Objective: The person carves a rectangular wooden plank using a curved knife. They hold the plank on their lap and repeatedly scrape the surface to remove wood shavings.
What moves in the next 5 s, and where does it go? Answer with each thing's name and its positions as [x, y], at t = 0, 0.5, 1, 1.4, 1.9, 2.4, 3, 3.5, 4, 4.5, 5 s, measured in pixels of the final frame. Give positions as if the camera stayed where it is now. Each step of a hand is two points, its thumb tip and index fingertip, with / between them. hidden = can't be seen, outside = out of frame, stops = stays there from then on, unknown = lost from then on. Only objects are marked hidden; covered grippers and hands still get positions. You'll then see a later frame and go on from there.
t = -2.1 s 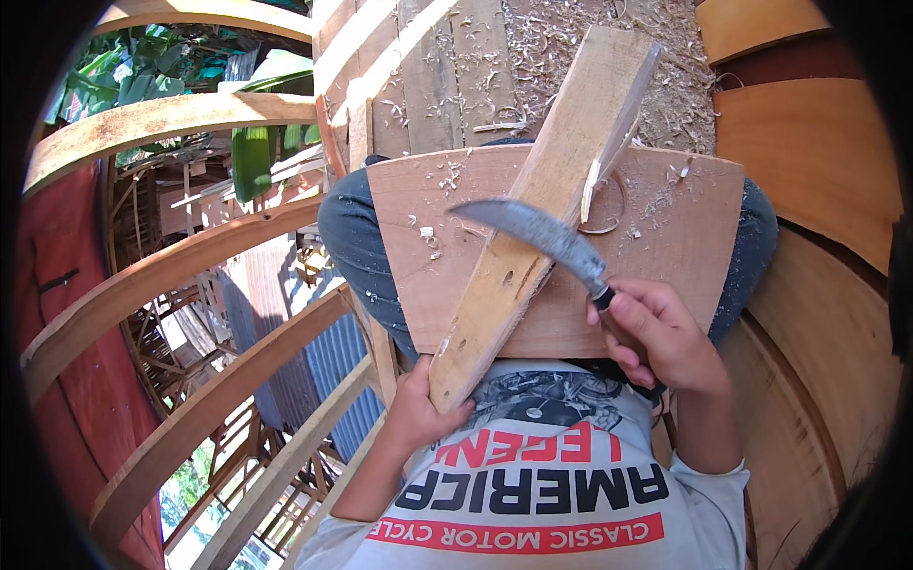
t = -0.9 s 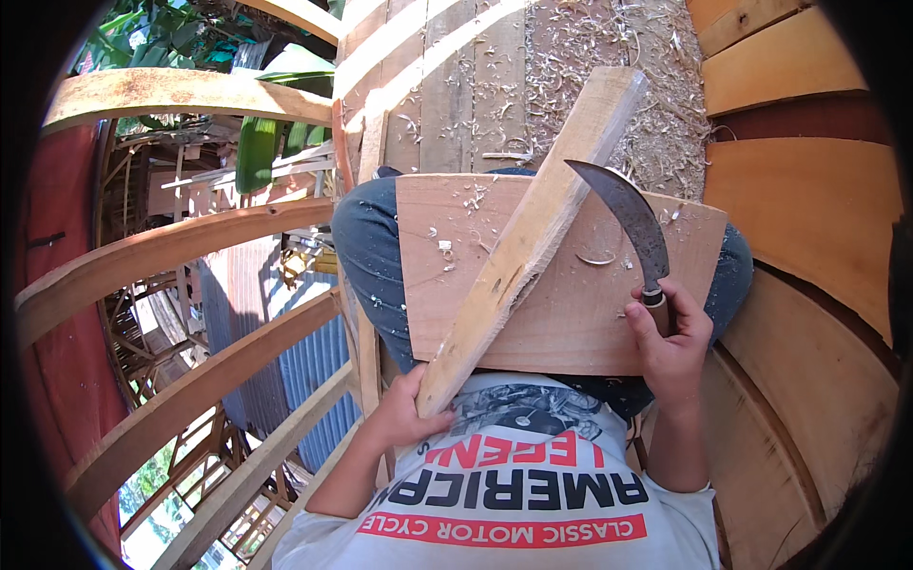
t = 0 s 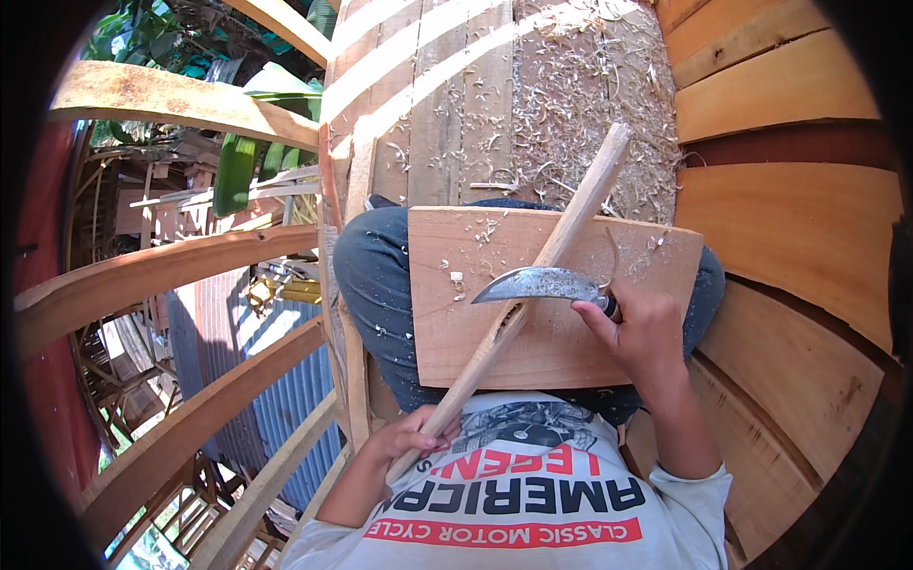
long wooden plank: [525, 292] [524, 288] [518, 294] [531, 291] [521, 300] [525, 300] [522, 294] [523, 304] [540, 293] [542, 303] [542, 306]
curved knife: [568, 286] [553, 308] [566, 276] [549, 312] [611, 197] [558, 302] [566, 269] [555, 279] [685, 145] [629, 204] [758, 129]
left hand: [434, 442]/[439, 436] [429, 439]/[448, 433] [433, 442]/[462, 428] [430, 440]/[470, 417] [440, 438]/[477, 418] [428, 425]/[469, 407] [431, 422]/[476, 411] [433, 419]/[483, 413] [437, 424]/[482, 411] [443, 435]/[482, 417] [441, 443]/[476, 421]
right hand: [573, 308]/[612, 311] [552, 327]/[604, 326] [579, 274]/[630, 283] [559, 321]/[611, 322] [627, 222]/[662, 241] [567, 319]/[609, 322] [567, 293]/[621, 294] [559, 289]/[615, 287] [673, 177]/[702, 223] [608, 239]/[660, 257] [743, 147]/[760, 205]

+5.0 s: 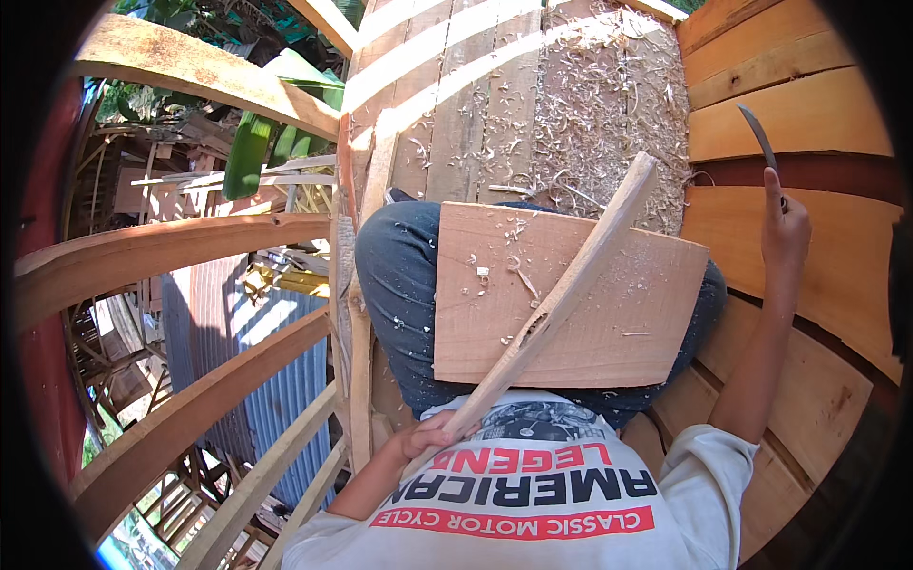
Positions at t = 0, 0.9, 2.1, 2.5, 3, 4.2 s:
long wooden plank: [552, 309] [634, 294] [580, 277] [578, 275] [562, 285] [509, 271]
curved knife: [767, 154] [798, 246] [648, 267] [620, 299] [611, 313] [556, 285]
left hand: [448, 441]/[481, 420] [505, 412]/[470, 376] [522, 377]/[484, 335] [513, 377]/[478, 341] [495, 377]/[460, 331] [471, 394]/[426, 365]
right hand: [753, 170]/[765, 224] [777, 278]/[748, 260] [653, 291]/[661, 305] [627, 320]/[646, 328] [618, 331]/[637, 340] [563, 302]/[608, 306]

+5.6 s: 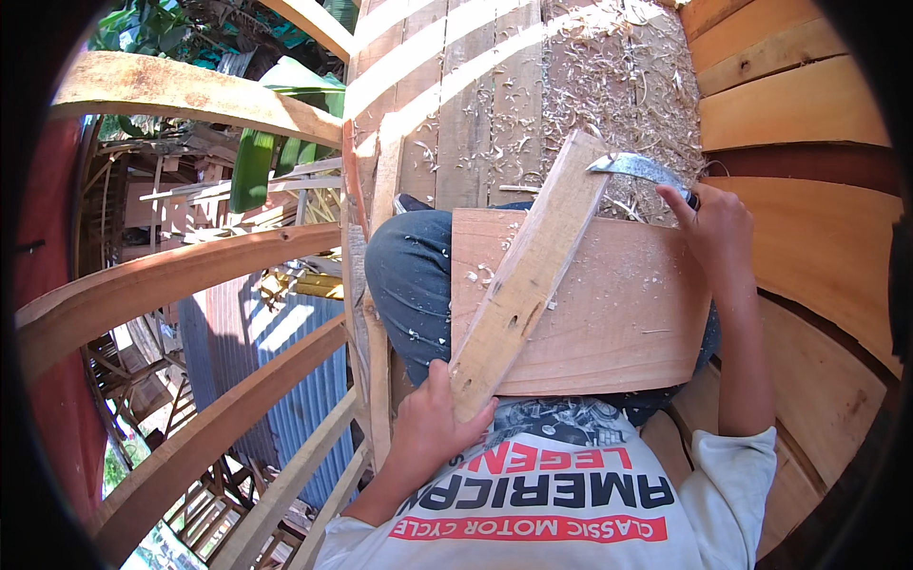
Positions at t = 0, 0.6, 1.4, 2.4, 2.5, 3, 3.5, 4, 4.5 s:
long wooden plank: [529, 275] [528, 267] [527, 272] [499, 263] [491, 262] [510, 250] [541, 264] [571, 249] [668, 259]
curved knife: [656, 174] [580, 281] [697, 124] [650, 220] [618, 243] [579, 284] [638, 233] [648, 289] [707, 292]
left hand: [493, 405]/[447, 377] [489, 406]/[446, 379] [492, 397]/[450, 370] [475, 397]/[436, 357] [471, 396]/[437, 358] [485, 414]/[455, 382] [511, 433]/[473, 396] [523, 408]/[495, 356] [588, 400]/[546, 347]
right hand: [669, 185]/[707, 217] [585, 298]/[633, 297] [695, 141]/[721, 186] [654, 239]/[671, 253] [631, 257]/[643, 265] [618, 285]/[625, 297] [674, 243]/[675, 242] [667, 298]/[670, 306] [666, 326]/[651, 307]

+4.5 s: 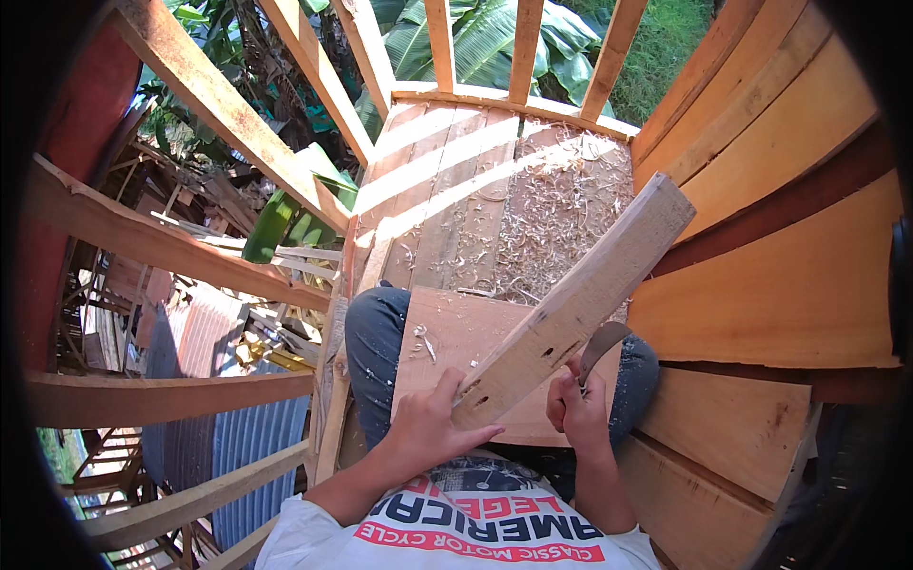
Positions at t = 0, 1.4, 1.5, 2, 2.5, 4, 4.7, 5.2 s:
long wooden plank: [561, 322] [593, 338] [590, 337] [588, 334] [584, 349] [563, 345] [548, 335] [559, 365]
curved knife: [596, 346] [597, 383] [603, 381] [573, 395] [607, 382] [593, 359] [548, 377] [648, 303]
left hand: [498, 428]/[466, 383] [514, 450]/[511, 407] [510, 453]/[507, 411] [515, 440]/[504, 400] [512, 457]/[503, 414] [503, 446]/[490, 397] [495, 441]/[489, 388] [495, 464]/[495, 420]
right hand: [558, 369]/[553, 363] [586, 395]/[631, 385] [599, 387]/[639, 381] [575, 400]/[606, 391] [588, 395]/[628, 381] [584, 369]/[622, 375] [544, 386]/[580, 389] [634, 320]/[645, 349]

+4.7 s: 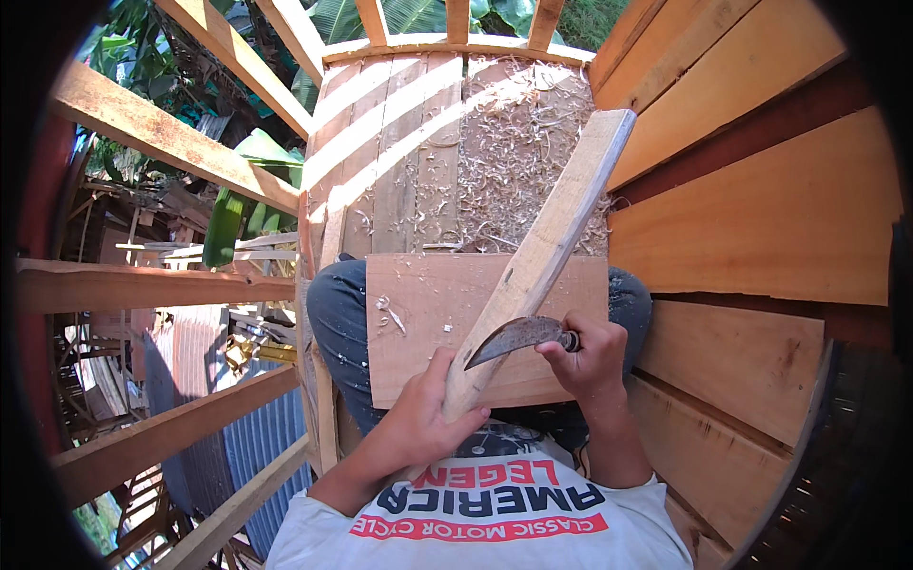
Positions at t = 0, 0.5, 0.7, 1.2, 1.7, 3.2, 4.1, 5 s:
long wooden plank: [524, 285] [542, 316] [549, 314] [555, 367] [473, 268] [514, 285] [483, 289] [496, 279]
curved knife: [531, 332] [631, 235] [639, 237] [703, 223] [616, 254] [556, 318] [600, 283] [515, 331]
left hand: [485, 411]/[468, 354] [490, 436]/[482, 387] [494, 432]/[480, 383] [449, 457]/[445, 406] [430, 407]/[414, 349] [455, 426]/[422, 370] [438, 422]/[404, 372] [441, 412]/[404, 362]
right hand: [527, 345]/[569, 338] [618, 256]/[634, 285] [632, 253]/[641, 290] [678, 244]/[665, 285] [602, 275]/[597, 306] [548, 333]/[594, 327] [603, 300]/[618, 319] [523, 345]/[557, 345]

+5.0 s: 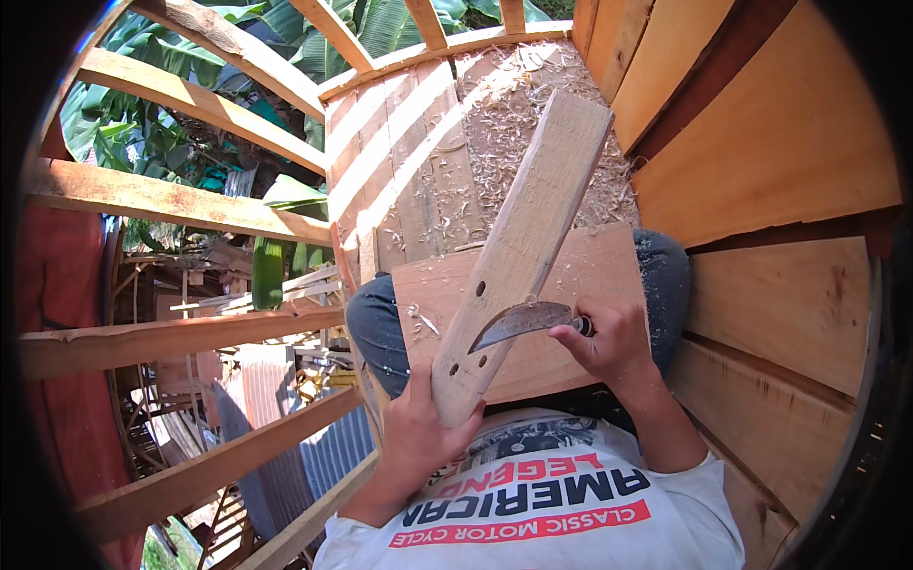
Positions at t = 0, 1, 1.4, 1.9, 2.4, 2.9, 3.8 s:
long wooden plank: [514, 266] [462, 291] [521, 241] [561, 285] [529, 284] [528, 303] [543, 310]
curved knife: [542, 315] [623, 224] [587, 234] [610, 286] [560, 308] [569, 291] [615, 170]
left hand: [482, 408]/[437, 363] [455, 420]/[416, 380] [485, 365]/[438, 324] [506, 411]/[513, 358] [511, 403]/[506, 389] [510, 424]/[501, 386] [530, 413]/[519, 373]
right hand: [549, 328]/[590, 322] [630, 241]/[654, 267] [571, 270]/[564, 278] [541, 318]/[542, 317] [559, 322]/[578, 328] [568, 306]/[618, 276] [618, 185]/[624, 208]

